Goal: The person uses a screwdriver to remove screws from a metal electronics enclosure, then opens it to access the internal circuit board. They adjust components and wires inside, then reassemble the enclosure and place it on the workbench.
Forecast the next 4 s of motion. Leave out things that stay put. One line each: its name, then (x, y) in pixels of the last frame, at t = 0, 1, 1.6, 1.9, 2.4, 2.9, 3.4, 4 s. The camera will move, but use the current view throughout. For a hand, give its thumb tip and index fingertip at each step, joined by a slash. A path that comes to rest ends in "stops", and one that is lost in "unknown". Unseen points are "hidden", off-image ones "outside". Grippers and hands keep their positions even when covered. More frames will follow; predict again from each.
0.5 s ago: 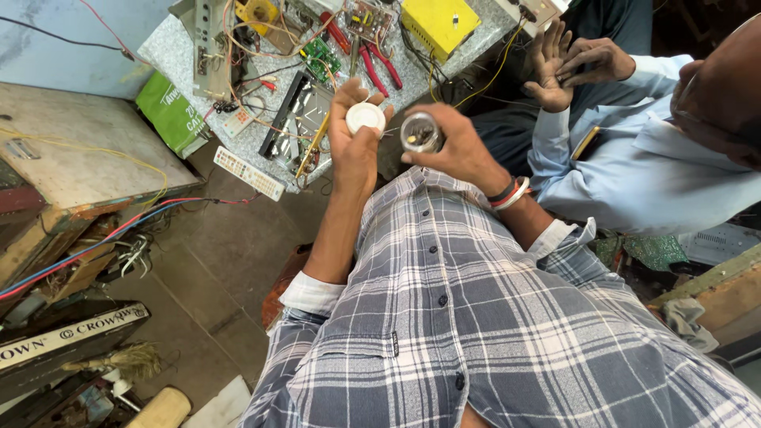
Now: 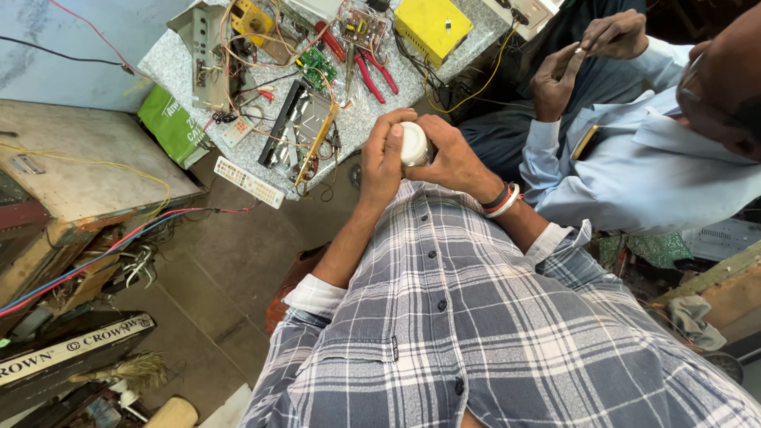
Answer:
small clear plastic jar of screws: (426, 147) (388, 142) (381, 138) (391, 155) (395, 141) (370, 155) (259, 249) (119, 338)
white round jar lid: (411, 144) (409, 141) (403, 137) (409, 140) (421, 133) (391, 139) (252, 238) (104, 331)
left hand: (401, 128)/(408, 113) (404, 138)/(385, 121) (400, 137)/(375, 118) (381, 125)/(395, 133) (401, 131)/(394, 124) (373, 149)/(364, 138) (285, 250)/(253, 226) (136, 327)/(118, 315)
right hand: (406, 171)/(408, 136) (399, 167)/(404, 118) (402, 162)/(394, 117) (409, 163)/(408, 121) (411, 131)/(414, 118) (378, 143)/(379, 127) (254, 254)/(242, 226) (109, 348)/(95, 320)

